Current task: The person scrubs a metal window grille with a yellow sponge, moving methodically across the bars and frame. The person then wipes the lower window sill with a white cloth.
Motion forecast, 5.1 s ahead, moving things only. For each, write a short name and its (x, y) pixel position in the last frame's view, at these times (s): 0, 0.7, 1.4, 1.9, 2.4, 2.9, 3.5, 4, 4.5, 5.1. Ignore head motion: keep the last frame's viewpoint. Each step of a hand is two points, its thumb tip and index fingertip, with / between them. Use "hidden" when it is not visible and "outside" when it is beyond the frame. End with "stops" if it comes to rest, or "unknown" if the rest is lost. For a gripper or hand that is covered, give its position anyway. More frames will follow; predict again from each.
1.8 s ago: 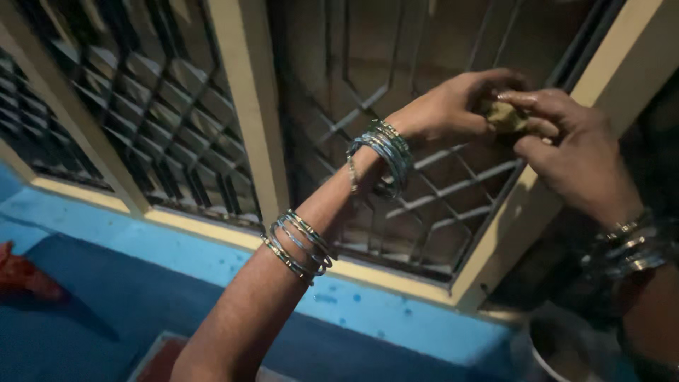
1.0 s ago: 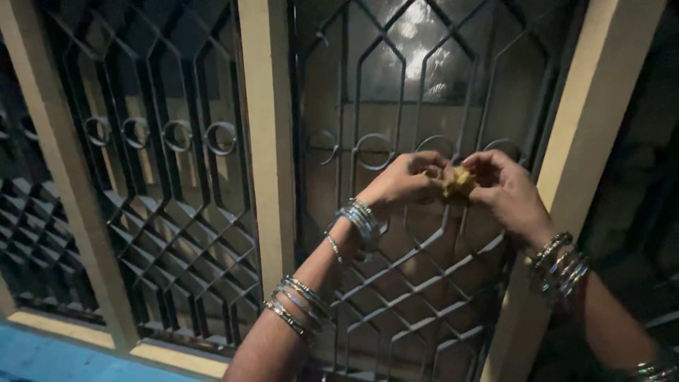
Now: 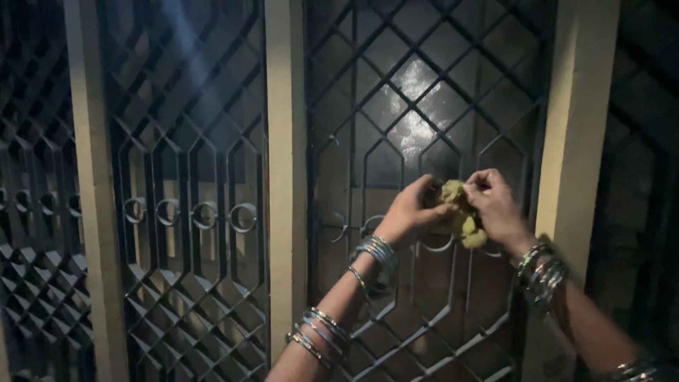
yellow sponge: (459, 208) (444, 174) (439, 168) (425, 150) hidden hidden (453, 143) (445, 186) (434, 220) (429, 243)
left hand: (452, 208)/(442, 191) (436, 192)/(442, 168) (429, 157)/(418, 145) (401, 164)/(415, 157) (411, 172)/(412, 155) (423, 163)/(411, 150) (440, 155)/(418, 130) (440, 204)/(411, 170) (429, 241)/(408, 213) (431, 250)/(408, 239)
right hand: (466, 186)/(469, 179) (449, 185)/(458, 167) (428, 173)/(440, 159) (416, 162)/(428, 150) (423, 194)/(423, 195) (433, 206)/(433, 195) (426, 163)/(421, 139) (422, 205)/(420, 181) (419, 246)/(411, 222) (427, 283)/(411, 261)

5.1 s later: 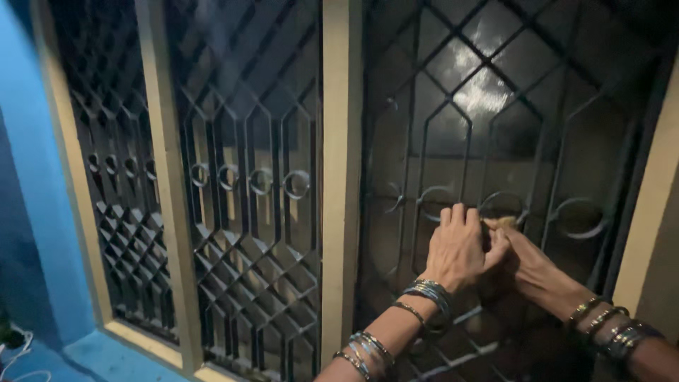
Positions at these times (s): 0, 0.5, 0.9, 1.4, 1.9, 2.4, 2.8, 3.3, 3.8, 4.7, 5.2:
yellow sponge: (500, 224) (554, 106) (529, 90) (542, 81) (554, 71) (542, 102) (535, 119) (491, 24) (497, 39) (508, 64) (482, 34)
left hand: (505, 235)/(477, 220) (524, 113)/(504, 80) (524, 115)/(513, 82) (511, 150)/(492, 111) (526, 106)/(505, 65) (507, 126)/(496, 99) (494, 130)/(485, 101) (527, 64)/(512, 18) (507, 74)/(497, 7) (477, 99)/(486, 18) (457, 82)/(449, 14)
right hand: (492, 266)/(474, 240) (535, 135)/(553, 92) (481, 153)/(499, 118) (489, 159)/(492, 136) (498, 104)/(502, 77) (489, 141)/(491, 112) (499, 157)/(499, 155) (505, 97)/(497, 52) (515, 37)/(526, 27) (523, 88)/(524, 40) (488, 61)/(517, 20)

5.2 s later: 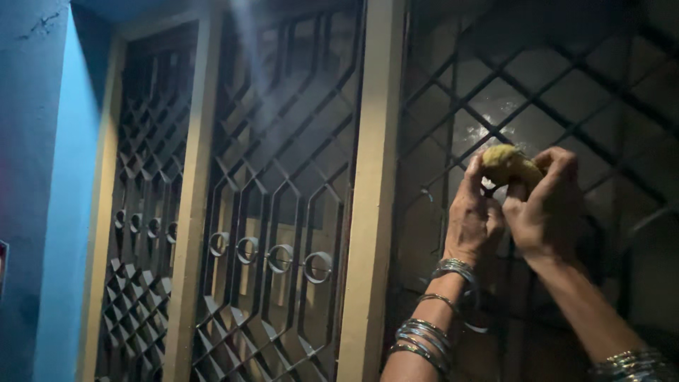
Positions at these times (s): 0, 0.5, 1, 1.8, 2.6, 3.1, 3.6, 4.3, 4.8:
yellow sponge: (507, 164) (494, 171) hidden hidden (514, 243) hidden hidden hidden hidden
left hand: (485, 200)/(478, 147) (499, 193)/(478, 148) (502, 215)/(502, 158) (532, 236)/(533, 184) (516, 268)/(515, 233) (507, 305)/(516, 278) (504, 347)/(509, 320) outside/(499, 370) outside
right hand: (513, 186)/(537, 157) (500, 194)/(515, 172) (512, 231)/(503, 182) (538, 239)/(531, 213) (524, 286)/(523, 265) (524, 305)/(523, 295) (523, 356)/(518, 338) outside outside

